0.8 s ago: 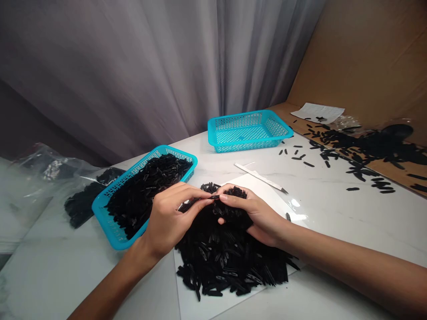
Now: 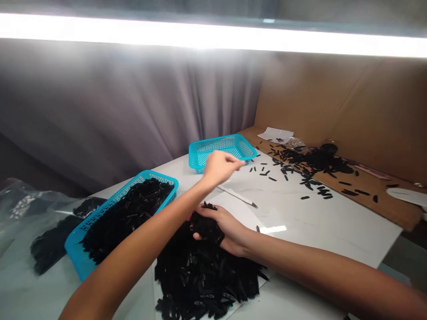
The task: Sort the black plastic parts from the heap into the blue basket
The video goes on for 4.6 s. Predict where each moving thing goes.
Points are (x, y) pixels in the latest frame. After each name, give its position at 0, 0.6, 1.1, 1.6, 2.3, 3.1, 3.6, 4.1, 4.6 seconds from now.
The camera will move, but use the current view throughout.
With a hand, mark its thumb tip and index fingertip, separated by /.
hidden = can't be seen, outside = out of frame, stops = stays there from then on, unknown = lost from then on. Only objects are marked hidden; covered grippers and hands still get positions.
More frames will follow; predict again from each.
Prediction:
left hand: (243, 163)/(241, 169) (195, 226)/(194, 216) (191, 217)/(188, 212) (186, 218)/(186, 218) (181, 225)/(184, 228) (156, 207)/(156, 209) (191, 235)/(192, 228) (185, 226)/(187, 225) (185, 225)/(186, 220)
right hand: (194, 207)/(191, 212) (199, 202)/(192, 210) (193, 216)/(190, 217) (191, 222)/(192, 222) (189, 220)/(191, 223) (191, 216)/(190, 223) (188, 222)/(182, 219) (188, 225)/(191, 224) (187, 226)/(191, 225)

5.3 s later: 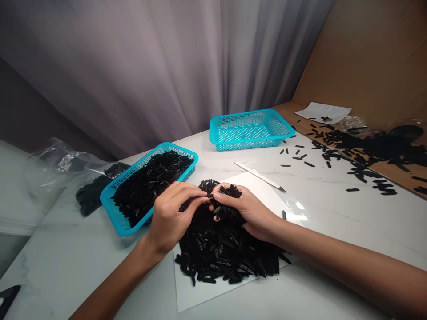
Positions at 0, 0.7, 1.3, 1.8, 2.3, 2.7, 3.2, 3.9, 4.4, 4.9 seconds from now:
left hand: (204, 196)/(207, 197) (206, 200)/(208, 198) (183, 182)/(184, 181) (209, 205)/(212, 202) (201, 195)/(203, 196) (202, 199)/(206, 198) (204, 200)/(208, 200) (198, 197)/(203, 197) (213, 209)/(217, 200) (205, 197)/(206, 194)
right hand: (213, 193)/(214, 199) (213, 195)/(215, 200) (214, 190)/(211, 195) (214, 197)/(208, 191) (213, 193)/(211, 195) (213, 197)/(214, 200) (213, 194)/(216, 202) (214, 193)/(213, 201) (214, 186)/(204, 191) (213, 195)/(206, 195)

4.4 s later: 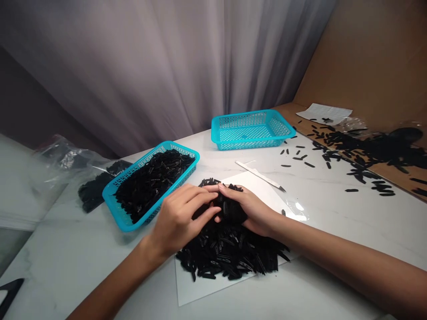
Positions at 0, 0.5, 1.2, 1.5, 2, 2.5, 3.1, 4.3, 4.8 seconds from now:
left hand: (215, 206)/(218, 197) (207, 194)/(208, 192) (208, 192)/(201, 185) (208, 192)/(200, 185) (208, 191)/(202, 186) (210, 194)/(205, 187) (211, 195)/(207, 190) (203, 197)/(211, 197) (204, 197)/(212, 197)
right hand: (216, 184)/(205, 189) (214, 193)/(208, 192) (212, 194)/(215, 199) (211, 197)/(214, 202) (213, 196)/(215, 201) (214, 195)/(218, 199) (210, 199)/(213, 200) (215, 193)/(216, 198) (215, 196)/(217, 200)

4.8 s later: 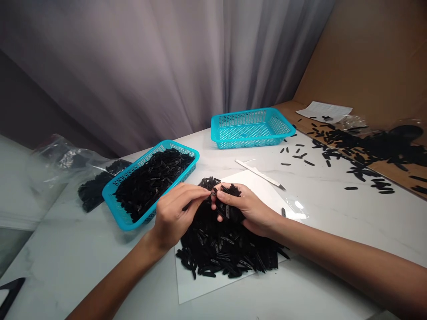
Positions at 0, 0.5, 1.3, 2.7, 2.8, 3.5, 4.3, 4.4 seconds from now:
white craft knife: (261, 174) (261, 174) (261, 174) (261, 174) (261, 174) (259, 167) (311, 210) (317, 211)
small black plastic part: (212, 193) (213, 194) (215, 197) (205, 194) (213, 198) (239, 188) (234, 191) (235, 191)
left hand: (204, 196)/(211, 196) (207, 196)/(208, 196) (209, 200)/(214, 199) (204, 192)/(205, 192) (211, 197)/(211, 200) (239, 187)/(236, 191) (231, 189)/(220, 189) (230, 188)/(218, 189)
right hand: (215, 194)/(216, 199) (217, 186)/(218, 196) (215, 186)/(218, 197) (226, 214)/(207, 215) (235, 212)/(222, 214) (273, 176)/(276, 179) (243, 197)/(242, 193) (244, 196)/(243, 194)

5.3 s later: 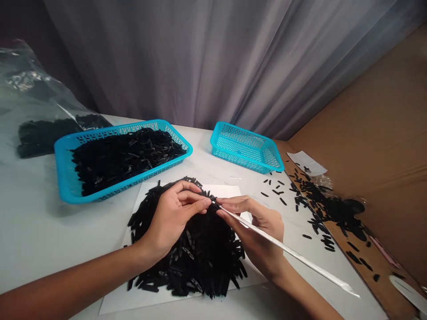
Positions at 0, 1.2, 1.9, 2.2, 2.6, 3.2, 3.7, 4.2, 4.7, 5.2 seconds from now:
white craft knife: (284, 246) (275, 270) (290, 268) (291, 265) (291, 264) (257, 276) (253, 274) (285, 262) (263, 209) (248, 178)
left hand: (212, 198)/(200, 192) (213, 202)/(199, 194) (213, 202)/(199, 191) (213, 202)/(199, 192) (213, 202)/(199, 192) (214, 201)/(199, 193) (215, 202)/(199, 192) (214, 200)/(201, 194) (152, 143)/(153, 142) (209, 275)/(227, 212)
right hand: (220, 211)/(225, 215) (229, 213)/(232, 218) (219, 217)/(222, 217) (218, 215)/(224, 217) (219, 214)/(224, 218) (220, 214)/(221, 223) (226, 213)/(224, 222) (241, 196)/(245, 203) (244, 195)/(246, 199) (239, 197)/(250, 205)

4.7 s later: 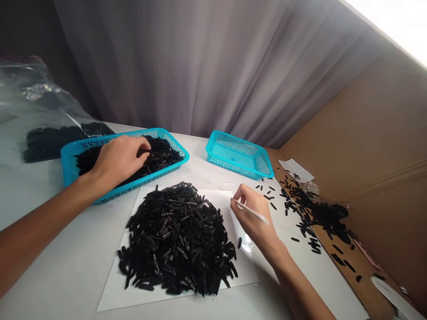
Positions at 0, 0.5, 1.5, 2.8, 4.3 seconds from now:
white craft knife: (252, 212) (239, 183) (222, 194) stops
handful of black plastic parts: hidden hidden (196, 224) (206, 203) (210, 208)
left hand: (152, 150)/(153, 149) (201, 273)/(219, 214) (204, 232)/(207, 217) (209, 217)/(220, 198) (202, 203)/(202, 202)
right hand: (235, 198)/(237, 202) (232, 201)/(241, 209) outside (206, 187)/(203, 186) (207, 189)/(205, 188)

